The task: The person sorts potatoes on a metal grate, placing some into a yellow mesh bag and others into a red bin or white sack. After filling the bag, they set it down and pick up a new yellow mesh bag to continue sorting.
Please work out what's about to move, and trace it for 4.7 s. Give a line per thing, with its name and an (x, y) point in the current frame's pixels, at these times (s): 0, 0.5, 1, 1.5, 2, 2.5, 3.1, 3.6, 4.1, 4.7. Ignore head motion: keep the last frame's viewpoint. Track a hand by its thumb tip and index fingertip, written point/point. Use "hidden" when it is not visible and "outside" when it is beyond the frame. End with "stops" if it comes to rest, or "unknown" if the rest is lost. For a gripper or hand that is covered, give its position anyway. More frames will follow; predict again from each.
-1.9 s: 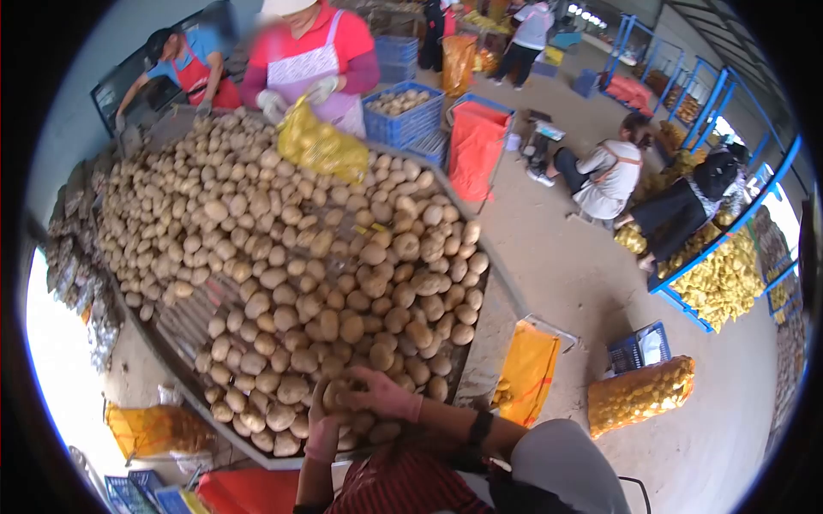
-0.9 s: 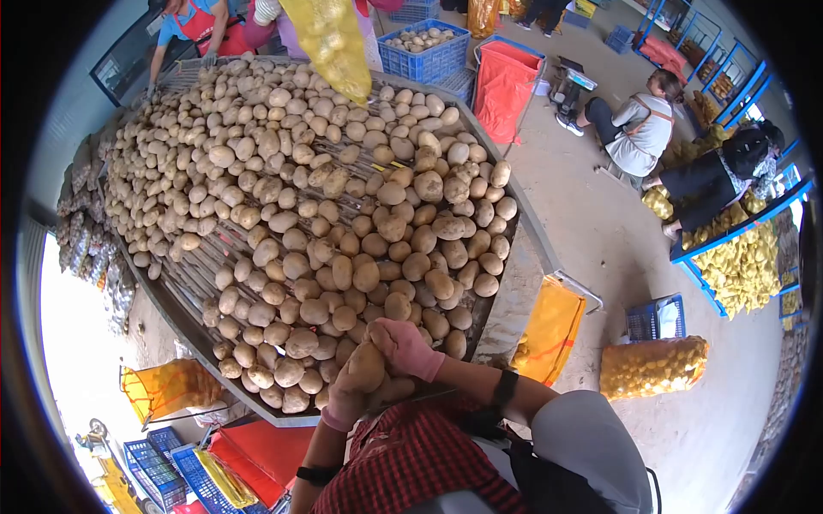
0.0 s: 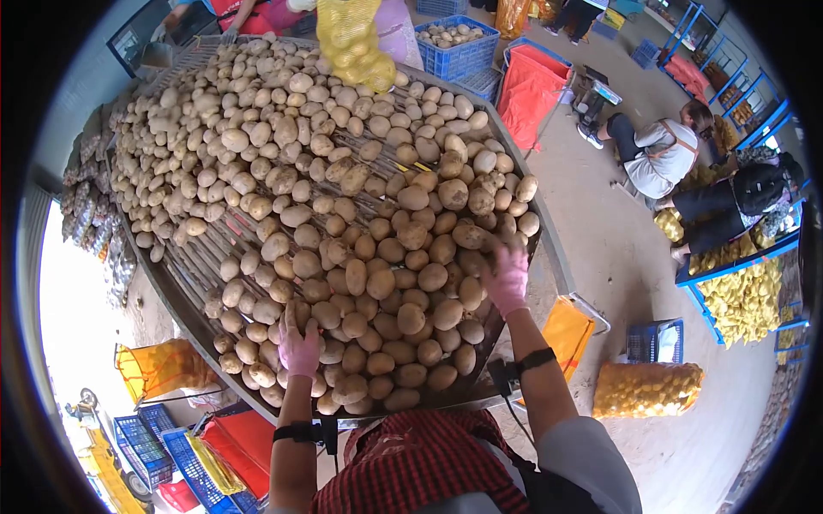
oval brown potato: hidden hidden hidden (398, 176) (393, 212) (452, 206) hidden hidden hidden hidden
handful of potatoes: hidden hidden hidden hidden hidden hidden hidden (376, 189) (330, 348) outside
left hand: (313, 323)/(289, 300) (313, 324)/(289, 301) (310, 324)/(287, 304) (308, 283)/(292, 264) (348, 240)/(350, 229) (318, 201)/(317, 186) (322, 205)/(316, 196) (258, 386)/(259, 368) unknown
right hand: (480, 267)/(494, 240) (467, 221)/(480, 198) (377, 237)/(377, 217) (413, 169)/(383, 169) (396, 226)/(392, 198) (453, 186)/(445, 181) (363, 215)/(360, 197) (380, 218)/(378, 213) unknown

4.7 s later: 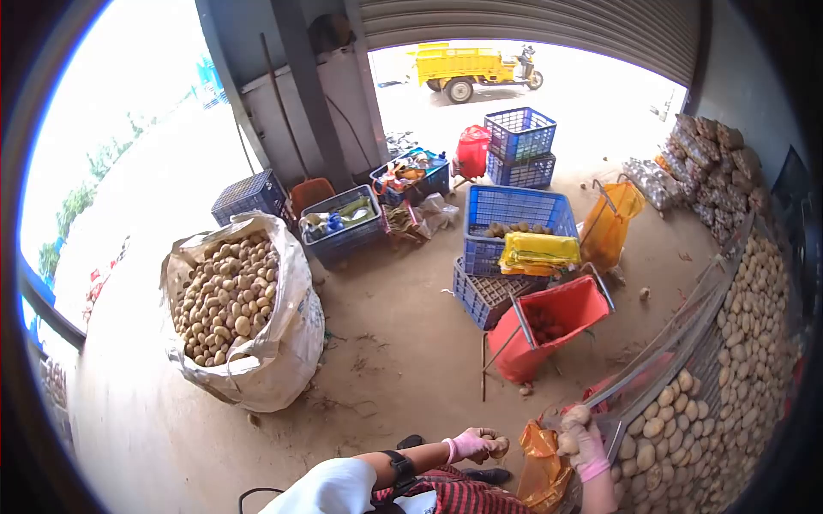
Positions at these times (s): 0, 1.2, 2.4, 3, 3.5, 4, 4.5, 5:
handful of potatoes: (495, 445) (556, 325) hidden hidden hidden hidden hidden hidden
handful of potatoes: hidden hidden hidden hidden hidden (686, 489) (681, 493) (667, 486)
left hand: (503, 442)/(502, 438) (564, 308)/(553, 317) (681, 469)/(691, 467) (683, 497)/(689, 495) (683, 488)/(690, 488) (677, 500)/(677, 499) (660, 513)/(678, 504) (645, 504)/(657, 505)
right hand: (569, 424)/(574, 413) (603, 484)/(607, 477) (661, 512)/(673, 502) outside outside outside (668, 502)/(679, 507) outside

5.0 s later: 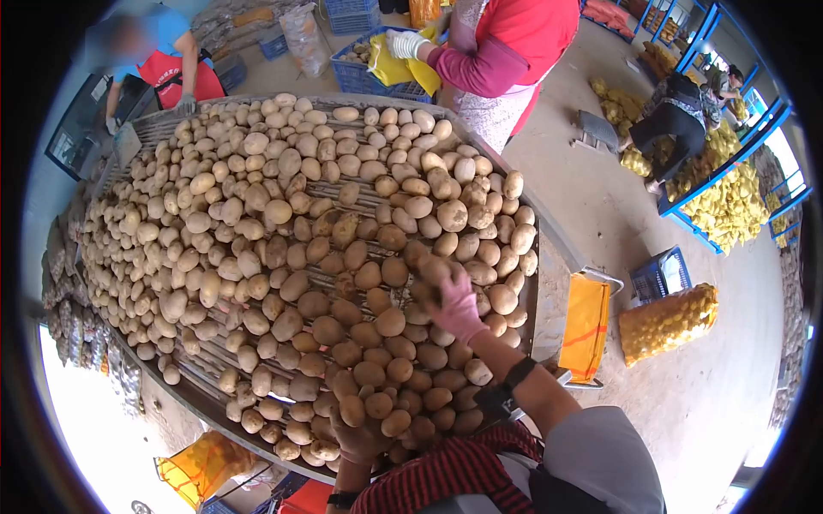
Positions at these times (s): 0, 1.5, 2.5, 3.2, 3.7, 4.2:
handful of potatoes: (364, 409) (360, 482) outside hidden hidden hidden
left hand: (404, 419)/(391, 392) (335, 491)/(349, 466) outside (342, 477)/(327, 465) (367, 467)/(347, 456) (361, 465)/(341, 450)
right hand: (426, 297)/(439, 263) (444, 407)/(426, 389) (387, 394)/(368, 374) (352, 420)/(336, 403) (350, 411)/(342, 389) (356, 432)/(338, 405)

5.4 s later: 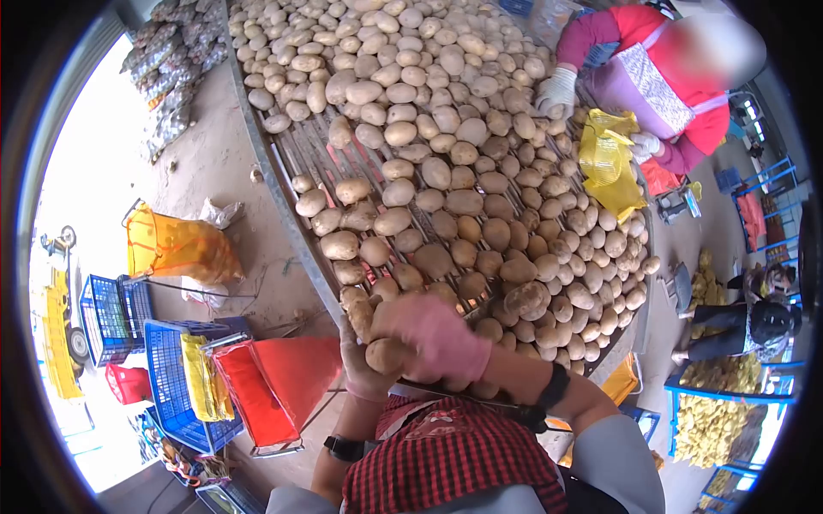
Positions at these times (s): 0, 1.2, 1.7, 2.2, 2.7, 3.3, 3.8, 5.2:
handful of potatoes: hidden hidden (454, 270) (412, 259) (473, 248) (471, 235) (478, 216) (430, 247)
oval brown potato: hidden (471, 258) (495, 254) hidden hidden hidden hidden hidden
left hand: (335, 321)/(372, 301) (416, 254)/(419, 238) (430, 255)/(454, 245) (382, 234)/(418, 233) (450, 216)/(489, 217) (500, 265)/(478, 211) (467, 209)/(483, 203) (454, 259)/(430, 230)
right hand: (394, 335)/(390, 311) (474, 281)/(472, 241) (481, 274)/(502, 233) (521, 212)/(532, 191) (518, 215)/(532, 190) (542, 187)/(548, 173) (548, 226)/(545, 209) (553, 189)/(552, 179)

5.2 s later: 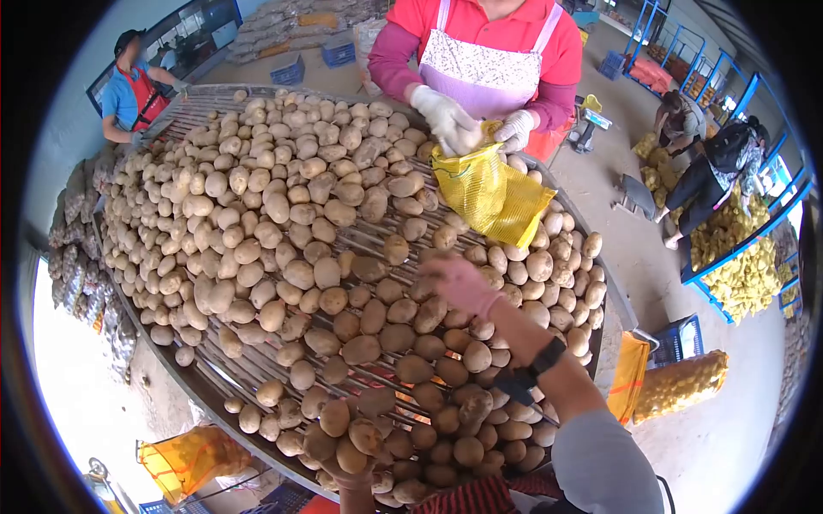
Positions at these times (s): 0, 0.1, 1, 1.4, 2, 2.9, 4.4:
handful of potatoes: (342, 436) (340, 438) outside outside hidden hidden hidden
brown potato: hidden hidden (412, 315) outside hidden hidden hidden
left hand: (366, 439)/(337, 414) (368, 441)/(334, 415) outside/(306, 503) outside (265, 501)/(252, 494) (361, 352)/(357, 335) (289, 409)/(249, 384)
right hand: (432, 281)/(426, 268) (451, 273)/(446, 260) (418, 344)/(409, 309) outside (347, 314)/(348, 289) (319, 305)/(308, 289) (361, 278)/(356, 248)

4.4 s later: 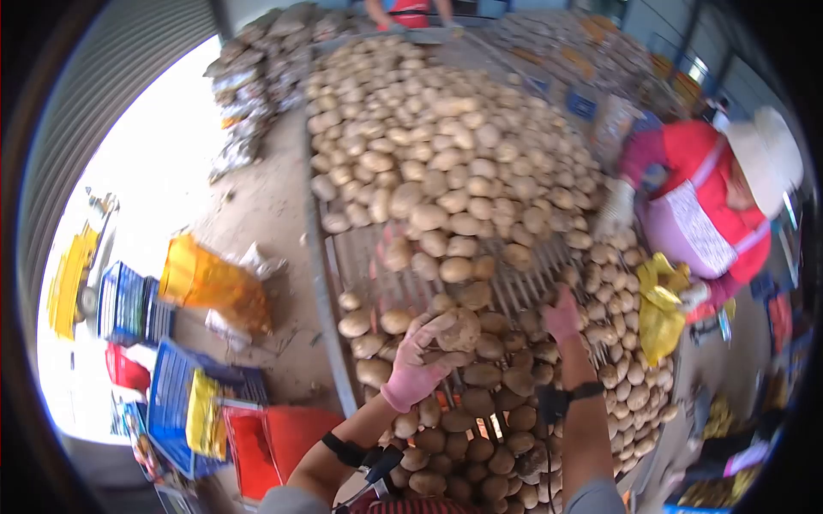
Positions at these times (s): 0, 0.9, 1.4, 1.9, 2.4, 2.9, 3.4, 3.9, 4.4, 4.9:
large brown potato: hidden hidden hidden hidden (449, 411) (377, 451) (368, 476) (408, 474) (416, 480) hidden
left hand: (461, 359)/(449, 314) (161, 437)/(165, 428) (310, 345)/(307, 330) (409, 359)/(404, 327) (451, 436)/(453, 385) (348, 461)/(388, 435) (345, 466)/(375, 460) (407, 488)/(407, 464) (432, 489)/(433, 473) (471, 489)/(481, 467)
right hand: (546, 306)/(558, 283) (243, 438)/(236, 414) (560, 364)/(570, 348) (481, 354)/(484, 322) (466, 395)/(464, 379) (382, 451)/(392, 431) (416, 507)/(420, 488) (531, 449)/(549, 431) (501, 510)/(512, 489) (477, 453)/(486, 424)

